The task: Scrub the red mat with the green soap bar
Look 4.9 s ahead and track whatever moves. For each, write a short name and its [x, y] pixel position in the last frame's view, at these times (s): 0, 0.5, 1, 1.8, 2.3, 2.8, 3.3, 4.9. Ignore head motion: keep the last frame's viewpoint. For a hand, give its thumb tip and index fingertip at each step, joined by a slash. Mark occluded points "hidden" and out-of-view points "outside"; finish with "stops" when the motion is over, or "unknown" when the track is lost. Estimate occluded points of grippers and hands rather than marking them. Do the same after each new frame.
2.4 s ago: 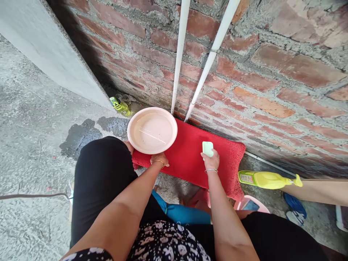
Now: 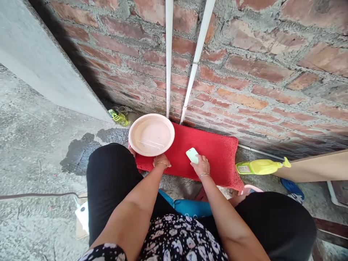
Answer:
pale green soap-shaped scrub brush: [192, 155] [212, 164] [177, 148] [204, 164] [192, 160] [184, 160] [186, 160] [206, 163]
left hand: [170, 167]/[164, 158] [169, 163]/[167, 157] [169, 161]/[167, 156] [190, 166]/[187, 167] [191, 160]/[191, 163] [180, 157]/[182, 158] [185, 165]/[186, 161] [172, 168]/[164, 160]
right hand: [193, 163]/[197, 156] [206, 166]/[214, 164] [177, 156]/[180, 147] [201, 171]/[208, 163] [189, 170]/[196, 160] [185, 165]/[189, 158] [182, 170]/[189, 158] [202, 169]/[210, 163]

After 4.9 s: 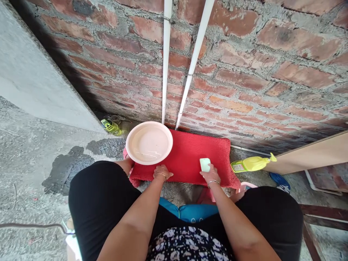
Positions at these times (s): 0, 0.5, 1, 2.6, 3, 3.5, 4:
pale green soap-shaped scrub brush: [206, 165] [190, 170] [211, 170] [212, 171] [208, 167] [208, 168] [196, 168]
left hand: [173, 175]/[163, 168] [174, 176]/[164, 167] [174, 176]/[164, 167] [184, 157]/[181, 148] [184, 155]/[180, 150] [187, 154]/[187, 155] [184, 157]/[184, 157]
right hand: [202, 172]/[209, 165] [190, 180]/[193, 169] [206, 177]/[214, 171] [207, 175]/[214, 171] [203, 172]/[211, 167] [203, 172]/[210, 167] [196, 174]/[199, 165]

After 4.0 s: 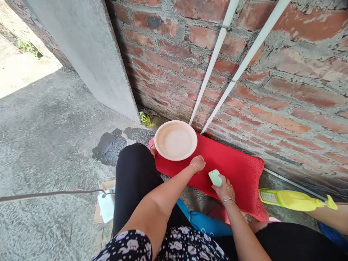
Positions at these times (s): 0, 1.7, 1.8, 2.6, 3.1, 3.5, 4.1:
pale green soap-shaped scrub brush: [215, 178] [211, 159] [211, 164] [205, 160] [208, 161] [204, 161] [205, 157]
right hand: [214, 184]/[219, 175] [207, 162]/[211, 158] [207, 167]/[211, 164] [204, 167]/[207, 161] [205, 164]/[209, 162] [202, 160]/[203, 163] [206, 152]/[204, 159]

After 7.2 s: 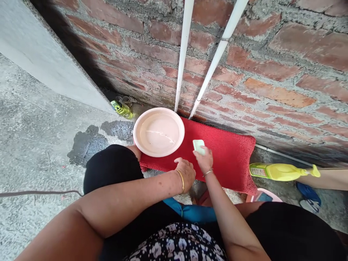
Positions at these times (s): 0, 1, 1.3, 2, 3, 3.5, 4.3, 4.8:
pale green soap-shaped scrub brush: [199, 147] [201, 154] [213, 158] [210, 167] [217, 170] [212, 170] [211, 160] [233, 164]
right hand: [194, 151]/[200, 147] [200, 162]/[204, 154] [210, 166]/[217, 160] [209, 176]/[215, 168] [215, 177]/[223, 171] [208, 177]/[214, 168] [206, 166]/[212, 158] [227, 167]/[235, 165]

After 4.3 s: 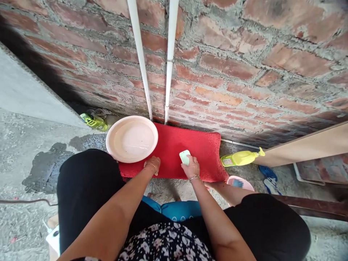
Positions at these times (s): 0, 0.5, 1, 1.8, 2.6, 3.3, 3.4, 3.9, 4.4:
pale green soap-shaped scrub brush: [185, 157] [205, 158] [221, 165] [196, 154] [195, 164] [216, 173] [216, 173] [223, 178] [216, 172]
right hand: [182, 164]/[186, 156] [200, 162]/[207, 158] [214, 164]/[220, 164] [192, 161]/[197, 155] [196, 172]/[199, 164] [215, 180]/[220, 173] [214, 180]/[219, 172] [220, 182]/[223, 174] [215, 180]/[218, 168]

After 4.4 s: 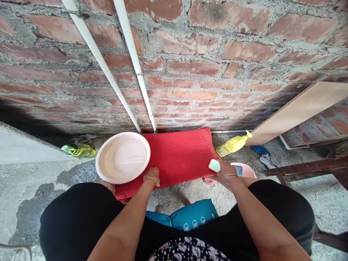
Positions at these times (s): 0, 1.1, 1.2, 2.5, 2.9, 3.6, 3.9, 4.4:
pale green soap-shaped scrub brush: [215, 165] [180, 168] [178, 170] hidden [188, 149] [181, 142] [176, 142] [185, 135]
left hand: [158, 187]/[156, 173] [158, 188]/[157, 173] [158, 188]/[157, 173] [160, 177]/[158, 169] [168, 166]/[164, 156] stops
right hand: [215, 173]/[215, 161] [184, 174]/[184, 163] [184, 177]/[180, 166] unknown

